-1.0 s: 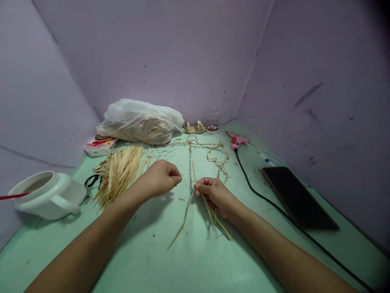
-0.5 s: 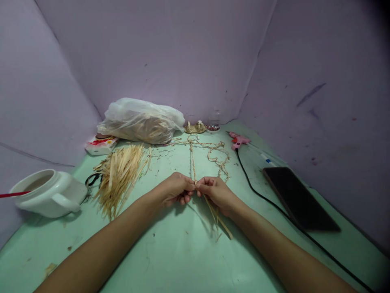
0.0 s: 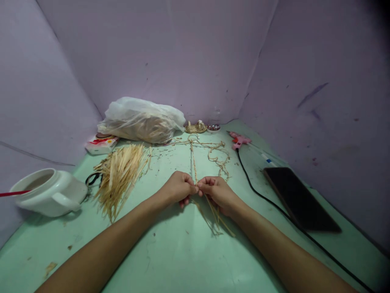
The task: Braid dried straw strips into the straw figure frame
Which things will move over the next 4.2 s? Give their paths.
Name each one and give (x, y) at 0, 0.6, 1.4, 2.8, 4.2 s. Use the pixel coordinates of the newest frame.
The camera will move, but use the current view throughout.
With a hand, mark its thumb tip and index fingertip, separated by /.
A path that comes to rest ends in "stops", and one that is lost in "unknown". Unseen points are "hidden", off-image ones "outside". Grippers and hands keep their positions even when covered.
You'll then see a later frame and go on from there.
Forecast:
left hand: (197, 191)/(195, 191) (197, 188)/(197, 194) (197, 191)/(193, 193) (194, 193)/(192, 199) (195, 194)/(193, 197)
right hand: (196, 185)/(200, 190) (197, 185)/(199, 190) (201, 194)/(201, 199) (198, 191)/(200, 192) (202, 192)/(202, 195)

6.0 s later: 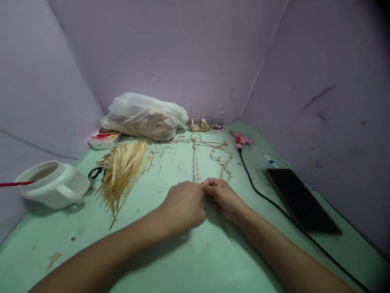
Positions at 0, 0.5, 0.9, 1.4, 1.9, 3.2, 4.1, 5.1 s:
dried straw strip: (153, 155) (153, 155) (153, 155) (153, 155) (153, 155) (153, 155) (150, 155) (149, 147)
left hand: (199, 204)/(197, 206) (199, 191)/(203, 188) (182, 190)/(180, 192) (199, 193)/(198, 197) (197, 195)/(194, 194) (188, 193)/(186, 198) (147, 167)/(145, 168) (152, 147)/(158, 146)
right hand: (201, 191)/(203, 191) (198, 190)/(201, 190) (197, 188)/(201, 191) (196, 191)/(198, 192) (202, 194)/(203, 198) (195, 189)/(200, 195) stops

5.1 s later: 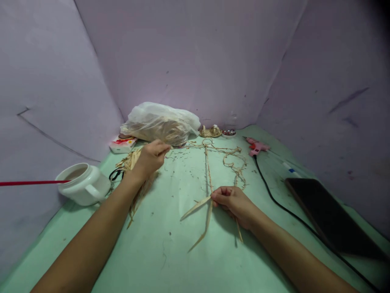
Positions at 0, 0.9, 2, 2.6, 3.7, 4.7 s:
dried straw strip: (165, 151) (235, 235) (243, 229) (243, 231) (246, 244) (252, 245)
left hand: (168, 151)/(173, 151) (214, 202)/(216, 202) (213, 195)/(212, 195) (209, 200)/(206, 206) (208, 194)/(208, 193) (215, 199)/(219, 197)

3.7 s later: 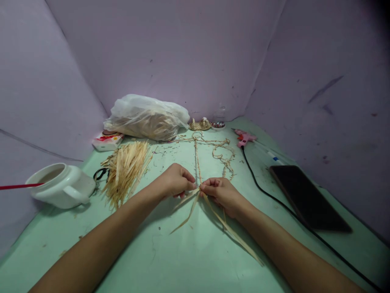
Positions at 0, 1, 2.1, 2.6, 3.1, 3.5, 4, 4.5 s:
dried straw strip: (232, 232) (236, 232) (238, 229) (240, 227) (239, 227) (237, 227) (241, 230) (230, 233)
left hand: (196, 187)/(196, 186) (202, 192)/(207, 189) (202, 187)/(202, 190) (204, 191)/(203, 191) (202, 193)/(202, 192) (206, 191)/(206, 192) (205, 189)/(201, 194) (208, 207)/(206, 210)
right hand: (199, 187)/(202, 192) (199, 186)/(206, 191) (201, 184)/(205, 189) (207, 189)/(208, 194) (204, 200)/(203, 207) (206, 188)/(206, 184) (206, 190)/(206, 190) (204, 189)/(207, 190)

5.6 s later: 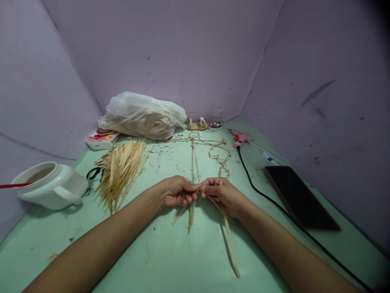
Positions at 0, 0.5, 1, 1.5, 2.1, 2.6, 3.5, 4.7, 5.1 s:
dried straw strip: (228, 234) (232, 233) (233, 232) (236, 237) (233, 223) (226, 227) (228, 227) (160, 214) (169, 196)
left hand: (200, 188)/(202, 195) (198, 190)/(198, 194) (199, 191)/(197, 192) (199, 192)/(200, 195) (201, 194)/(199, 194) (197, 196)/(197, 196) (206, 213)/(202, 215) (193, 194)/(193, 196) (181, 175)/(183, 171)
right hand: (199, 189)/(203, 193) (199, 190)/(201, 193) (201, 191)/(201, 191) (206, 192)/(204, 194) (203, 199)/(211, 208) (200, 193)/(201, 196) (200, 189)/(203, 191) stops

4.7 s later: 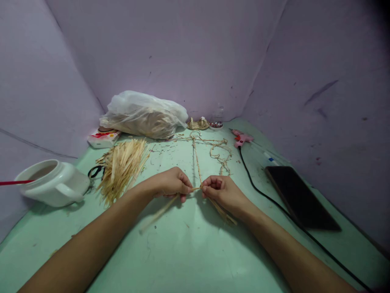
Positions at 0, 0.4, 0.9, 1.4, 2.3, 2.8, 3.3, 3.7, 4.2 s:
dried straw strip: (161, 212) (170, 194) (162, 194) (154, 194) (153, 192) (152, 190) (189, 214) (229, 240) (228, 236)
left hand: (194, 193)/(194, 195) (182, 174)/(184, 170) (200, 193)/(201, 194) (197, 193)/(197, 195) (200, 193)/(199, 194) (195, 192)/(194, 197) (205, 212)/(203, 217) (199, 199)/(199, 201) (158, 158)/(159, 158)
right hand: (200, 189)/(202, 190) (200, 191)/(202, 192) (199, 190)/(200, 191) (204, 192)/(203, 195) (201, 190)/(201, 188) (200, 191)/(204, 193) (200, 192)/(203, 193) (198, 191)/(202, 195) (197, 192)/(202, 198)

